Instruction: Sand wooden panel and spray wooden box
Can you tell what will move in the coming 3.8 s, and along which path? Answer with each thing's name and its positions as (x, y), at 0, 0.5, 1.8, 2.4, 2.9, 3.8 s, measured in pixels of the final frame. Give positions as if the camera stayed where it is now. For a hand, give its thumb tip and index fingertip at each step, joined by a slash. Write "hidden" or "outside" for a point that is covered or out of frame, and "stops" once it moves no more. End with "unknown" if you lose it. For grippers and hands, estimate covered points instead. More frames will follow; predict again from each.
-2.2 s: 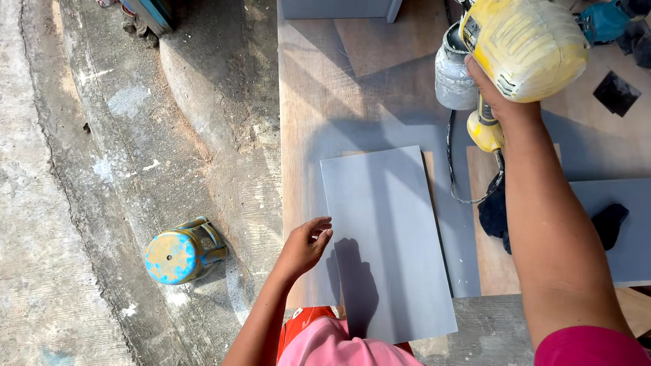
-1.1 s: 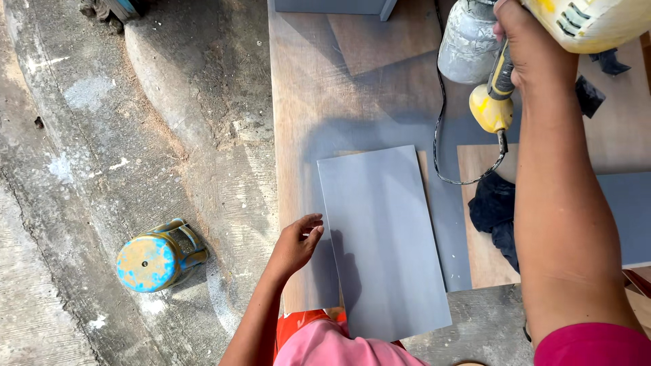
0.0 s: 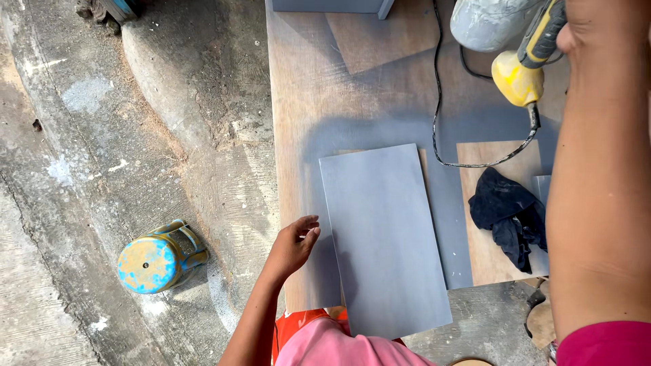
yellow paint spray gun with metal cup: (470, 58) (452, 73) (439, 82) (476, 46) (409, 72) (430, 31)
left hand: (317, 227)/(316, 218) (311, 236)/(310, 226) (304, 251)/(304, 239) (304, 245)/(305, 233) (303, 247)/(303, 235) (296, 246)/(297, 233)

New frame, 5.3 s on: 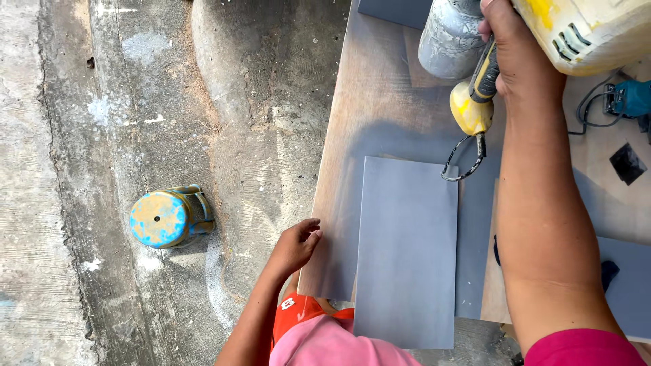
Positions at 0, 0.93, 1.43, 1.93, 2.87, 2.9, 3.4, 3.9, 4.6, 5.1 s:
yellow paint spray gun with metal cup: (498, 36) (494, 107) (555, 178) (614, 247) (571, 302) (567, 300) (583, 303) (591, 234) (597, 177) (581, 173)
gray painted wooden panel: (408, 252) (408, 252) (408, 252) (393, 237) (401, 241) (402, 243) (404, 246) (398, 245) (395, 247) (393, 247)
left hand: (319, 233)/(320, 222) (314, 256)/(311, 244) (443, 276)/(439, 280) (405, 340)/(439, 337) (327, 323)/(346, 300) (324, 321)/(340, 295) (335, 307)/(336, 274) (405, 280)/(402, 264) (493, 233)/(491, 211) (497, 249)/(495, 223)
right hand: (489, 0)/(495, 14) (467, 113)/(477, 128) unknown

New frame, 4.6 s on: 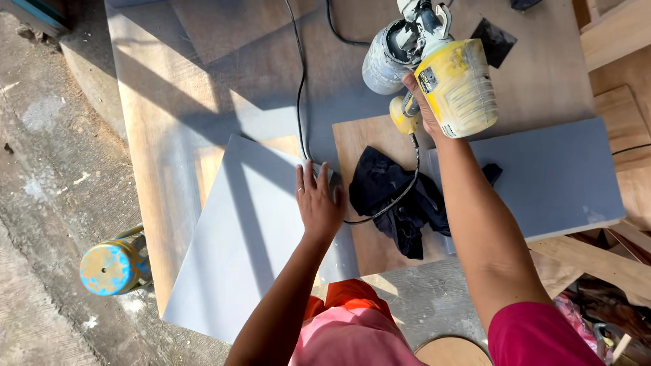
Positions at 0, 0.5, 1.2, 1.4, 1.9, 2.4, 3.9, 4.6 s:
yellow paint spray gun with metal cup: (432, 81) (420, 82) (393, 78) (393, 78) (393, 78) (393, 78) hidden hidden
gray painted wooden panel: (254, 239) (256, 238) (259, 237) (250, 254) (178, 360) outside outside outside
left hand: (337, 189)/(325, 167) (350, 204)/(339, 177) (220, 314)/(227, 319) (223, 323)/(219, 316) outside outside outside outside
right hand: (401, 74)/(424, 57) (390, 75)/(407, 65) (271, 190)/(267, 167) (213, 256)/(211, 226) (120, 279)/(103, 231) outside outside outside

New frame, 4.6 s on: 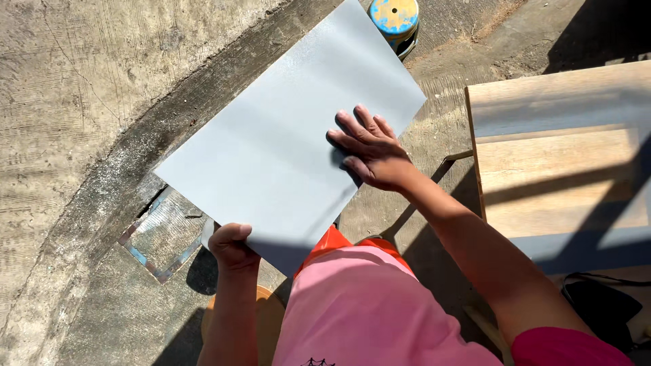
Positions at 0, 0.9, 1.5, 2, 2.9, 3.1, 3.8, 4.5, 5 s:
gray painted wooden panel: (293, 140) (299, 145) (266, 161) (256, 197) (290, 202) (276, 222) (298, 190) (329, 171) (321, 154)
left hand: (244, 228)/(245, 214) (229, 166)/(247, 166) (236, 231)/(234, 212) (211, 285)/(195, 274) (283, 256)/(296, 229) (274, 260)/(292, 240) (253, 217)/(216, 184) (321, 212)/(313, 198) (297, 215)/(290, 201)
right hand: (350, 157)/(336, 135) (255, 206)/(238, 165) (270, 148)/(261, 116) (387, 91)/(383, 85) (333, 273)/(307, 247) (350, 253)/(337, 207) (327, 226)/(326, 203) (371, 247)/(358, 217) (350, 239)/(344, 204)

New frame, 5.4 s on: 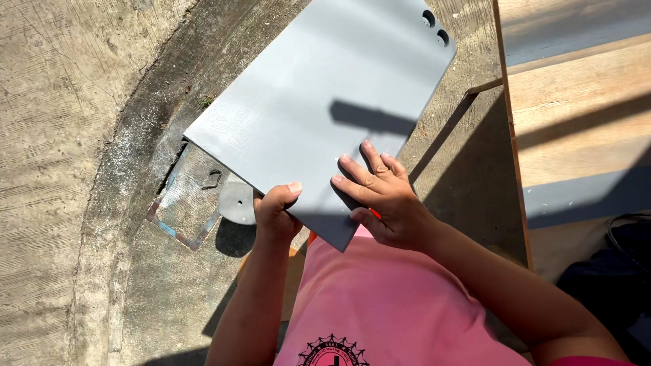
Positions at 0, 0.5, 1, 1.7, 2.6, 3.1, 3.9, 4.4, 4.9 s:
gray painted wooden panel: (328, 107) (331, 112) (361, 106) (386, 124) (396, 121) (394, 121) stops
left hand: (297, 180)/(286, 153) (308, 175)/(306, 168) (330, 156)/(325, 148) (354, 148)/(351, 140) (342, 161)/(341, 151) (336, 161)/(337, 152) (341, 157)/(341, 145) (338, 154)/(337, 144) (335, 154)/(332, 146)
right hand: (352, 219)/(336, 182) (359, 223)/(341, 184) (378, 210)/(369, 162) (408, 210)/(397, 172) (391, 213)/(377, 181) (386, 213)/(372, 182) (382, 213)/(373, 177) (385, 211)/(375, 178) (376, 218)/(370, 175)

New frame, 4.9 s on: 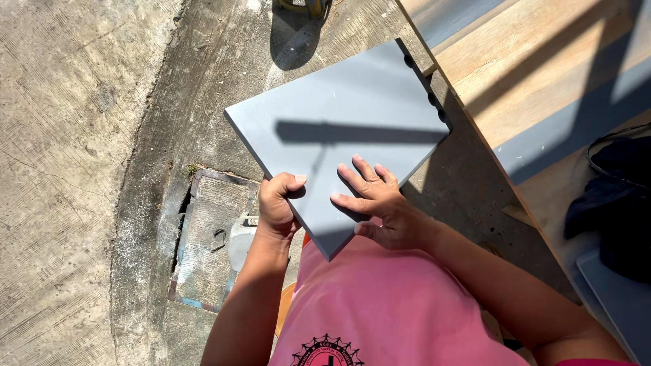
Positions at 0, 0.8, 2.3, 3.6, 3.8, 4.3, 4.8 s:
gray painted wooden panel: (341, 137) (338, 133) (313, 140) (312, 138) (310, 137) (305, 136) (304, 135)
left hand: (301, 184)/(296, 178) (288, 196)/(285, 192) (283, 202)/(282, 201) (281, 198)/(280, 188) (277, 197)/(275, 189) (274, 190)/(272, 184) (278, 184)/(274, 179)
right hand: (353, 231)/(335, 193) (349, 187)/(335, 171) (320, 177)/(317, 176) (320, 172)/(314, 174) (324, 178)/(314, 181) (329, 199)/(310, 197) (316, 211)/(313, 210)

